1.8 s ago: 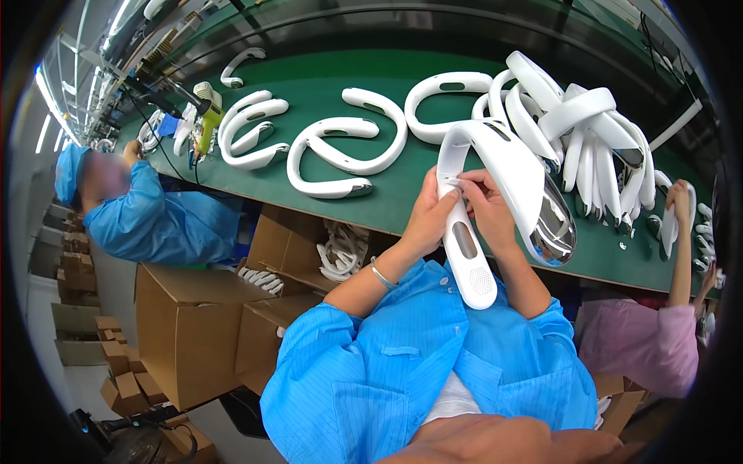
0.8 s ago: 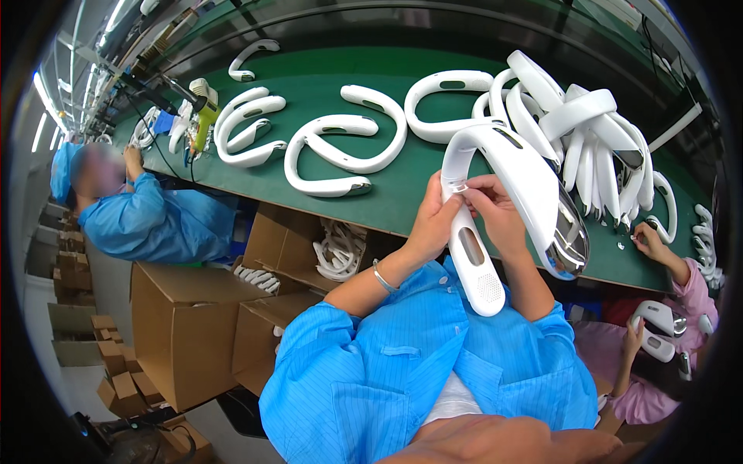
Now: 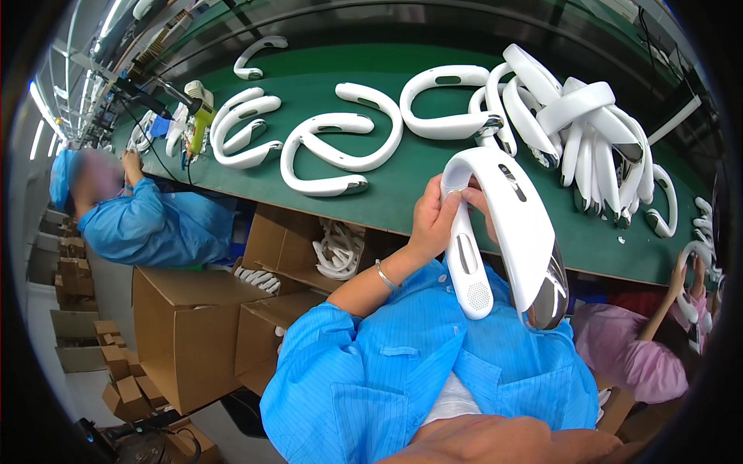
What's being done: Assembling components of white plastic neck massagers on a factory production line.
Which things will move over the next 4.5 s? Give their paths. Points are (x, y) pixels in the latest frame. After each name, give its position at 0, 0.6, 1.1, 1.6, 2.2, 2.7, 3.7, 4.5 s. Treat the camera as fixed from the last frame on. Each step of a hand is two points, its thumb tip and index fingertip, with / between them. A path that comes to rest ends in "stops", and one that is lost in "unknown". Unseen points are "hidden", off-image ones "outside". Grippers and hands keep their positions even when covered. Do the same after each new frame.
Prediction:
white neck massager: (493, 180) (512, 131) (692, 183) (666, 202) (673, 198) stops
white neck massager: (251, 52) (251, 52) (251, 52) (251, 52) (282, 48) (327, 35) (529, 136) (531, 138)
left hand: (456, 196)/(458, 178) (494, 139)/(496, 130) (543, 92)/(539, 62) (317, 79)/(305, 71) (270, 67)/(262, 69) (327, 66)/(328, 67) (495, 179)/(494, 156) (506, 183)/(505, 162)
right hand: (466, 189)/(466, 175) (490, 269)/(524, 225) (653, 228)/(662, 221) (661, 218)/(661, 218) (534, 192)/(533, 179) (531, 187)/(530, 174) (524, 176)/(520, 166) (532, 184)/(535, 176)

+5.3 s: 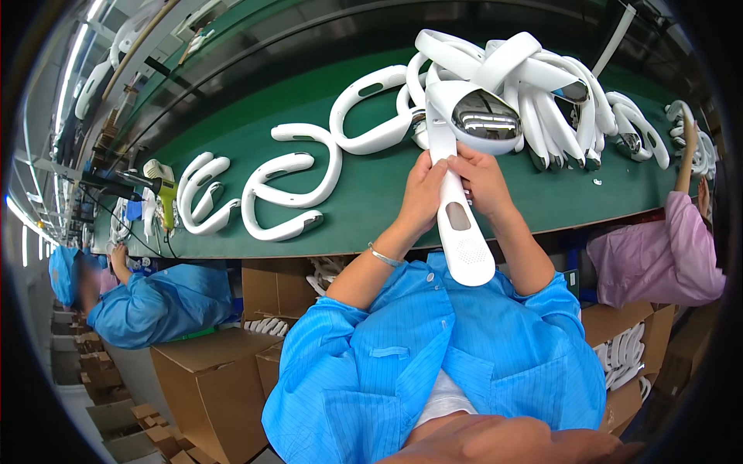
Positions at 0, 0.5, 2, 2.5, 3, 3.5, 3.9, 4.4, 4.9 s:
white neck massager: (450, 133) (440, 116) hidden hidden hidden hidden hidden hidden hidden
left hand: (444, 162)/(453, 155) (428, 141)/(434, 131) (359, 329)/(362, 330) (402, 321)/(404, 323) (403, 321)/(405, 323) (410, 316)/(412, 318) (406, 313)/(409, 317) (393, 313)/(396, 317) (412, 293)/(411, 287)
right hand: (454, 161)/(442, 155) (513, 212)/(495, 162) (519, 229)/(511, 240) (386, 113)/(372, 121) (356, 166)/(349, 171) (360, 190)/(355, 190) (363, 207)/(358, 205) (375, 232)/(370, 226) (398, 260)/(392, 250)

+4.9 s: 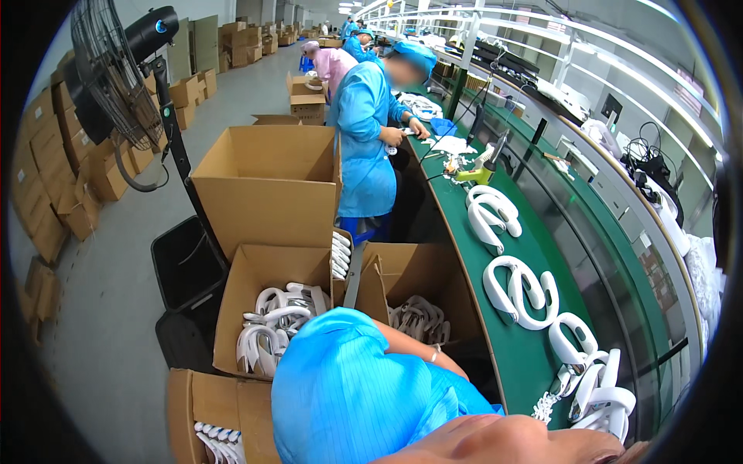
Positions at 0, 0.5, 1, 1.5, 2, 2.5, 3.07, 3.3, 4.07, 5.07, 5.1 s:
white neck massager: (562, 333) (562, 333) (562, 333) (562, 333) (562, 333) (562, 333) (562, 333) (562, 333) (570, 322) (577, 352) (578, 349)
small white plastic cap: hidden hidden hidden hidden hidden hidden hidden hidden (550, 423) (563, 405) (561, 408)
left hand: (457, 404)/(454, 402) (447, 405)/(444, 405) (442, 409)/(446, 408) (445, 421)/(450, 421) (451, 423)/(457, 423) (439, 401)/(439, 400) (493, 358)/(492, 359) (557, 331)/(549, 332) (549, 339)/(549, 337) (559, 359)/(556, 364) (560, 355)/(558, 360)
right hand: (493, 387)/(493, 381) (470, 427)/(473, 420) (463, 425)/(464, 420) (471, 415)/(472, 410) (471, 414)/(471, 409) (456, 423)/(455, 419) outside (497, 454)/(502, 451) (549, 430)/(550, 427) (562, 412)/(563, 407) (560, 414)/(562, 410)

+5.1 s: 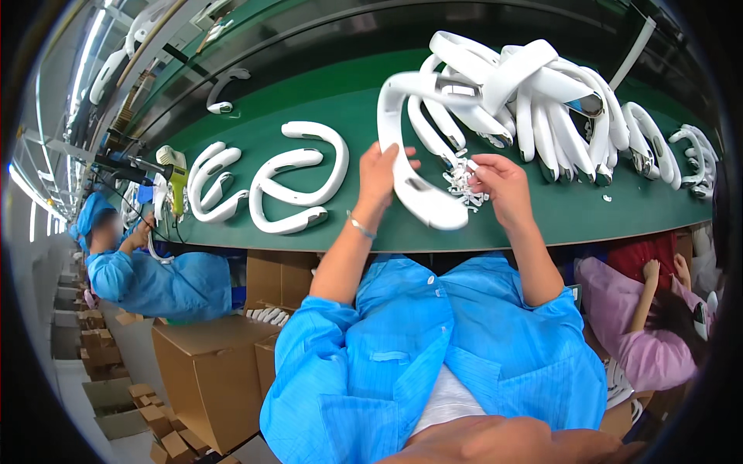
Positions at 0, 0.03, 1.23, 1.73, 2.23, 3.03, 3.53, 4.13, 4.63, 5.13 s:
white neck massager: (397, 122) (393, 116) (387, 135) stops
white neck massager: (331, 168) (331, 168) (221, 136) (386, 117) (397, 116) (410, 130) (399, 156) (467, 169) (476, 170) (478, 171)
small white plastic cap: (471, 165) (475, 166) (470, 161) (407, 142) hidden hidden hidden hidden hidden hidden
small white plastic cap: hidden hidden hidden hidden hidden (447, 125) (480, 152) (521, 119) (438, 209) hidden
left hand: (398, 148)/(405, 148) (394, 142)/(401, 142) (218, 162)/(223, 146) (371, 147)/(393, 146) (392, 150)/(410, 154) (404, 165)/(407, 149) (431, 181)/(427, 175) (429, 209)/(442, 197) (443, 218)/(443, 188) (438, 211)/(442, 187)
right hand: (481, 171)/(475, 163) (484, 172)/(479, 163) (480, 165)/(477, 160) (419, 151)/(409, 143) (427, 150)/(417, 142) (447, 135)/(440, 130) (487, 157)/(479, 147) (522, 130)/(515, 126) (452, 213)/(450, 210) (450, 212)/(453, 197)

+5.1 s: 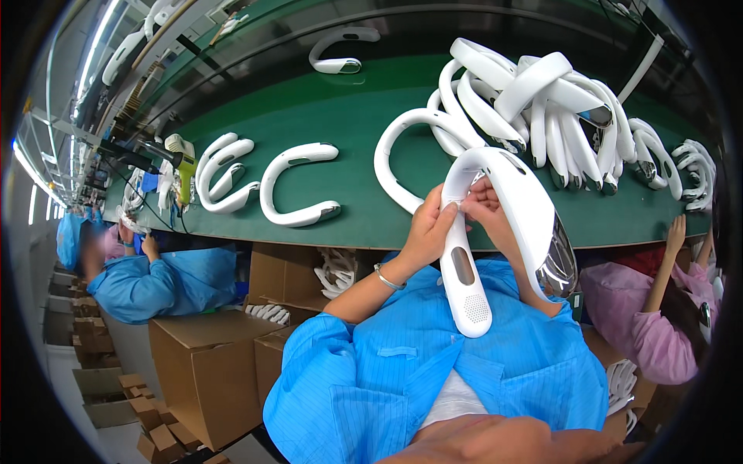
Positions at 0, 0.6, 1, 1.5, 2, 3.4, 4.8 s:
white neck massager: (493, 174) (481, 172) (390, 96) (379, 83) (364, 94) (344, 117) (344, 117)
white neck massager: (326, 46) (326, 46) (326, 46) (326, 46) (326, 46) (445, 22) (461, 105)
left hand: (457, 208)/(460, 186) (452, 198)/(456, 183) (379, 132)/(382, 130) (370, 111)/(372, 109) (339, 127)/(334, 124) (393, 47)/(384, 53) (427, 144)/(427, 142)
right hand: (468, 210)/(471, 195) (461, 197)/(458, 176) (438, 202)/(432, 174) (424, 186)/(407, 165) (428, 214)/(433, 182) (494, 209)/(503, 194) (515, 187)/(513, 181)

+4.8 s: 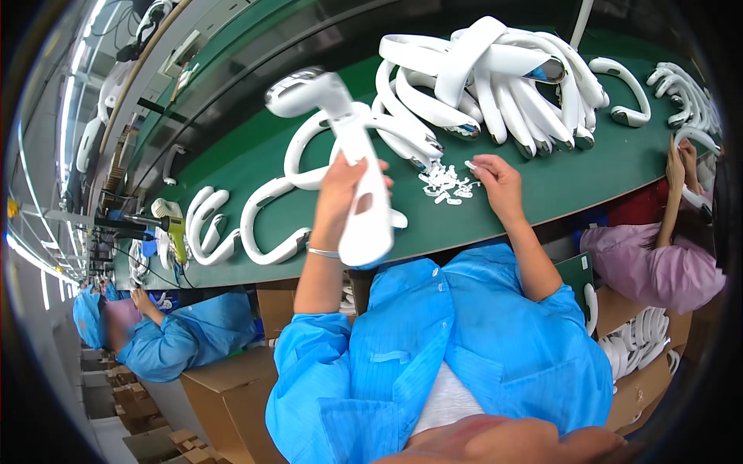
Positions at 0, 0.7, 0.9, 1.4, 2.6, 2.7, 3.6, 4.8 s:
white neck massager: (346, 133) (448, 138) (444, 140) (395, 114) (445, 109) (413, 82) (347, 100) (347, 100)
white neck massager: (171, 162) (171, 162) (171, 162) (171, 162) (171, 162) (171, 162) (171, 162) (217, 117)
small white plastic cap: (470, 165) (460, 178) (460, 169) (460, 148) hidden hidden hidden hidden
left hand: (367, 159)/(370, 155) (455, 192)/(452, 172) (454, 191)/(452, 172) (417, 152)/(434, 150) (411, 151)/(407, 130) (379, 134)/(370, 114) (307, 121)/(296, 121) (219, 148)/(210, 143)
right hand: (479, 170)/(475, 164) (469, 182)/(462, 177) (465, 191)/(457, 186) (474, 148)/(472, 141) (466, 156)/(456, 140) (482, 153)/(471, 139) (483, 171)/(477, 166) (519, 169)/(513, 169)

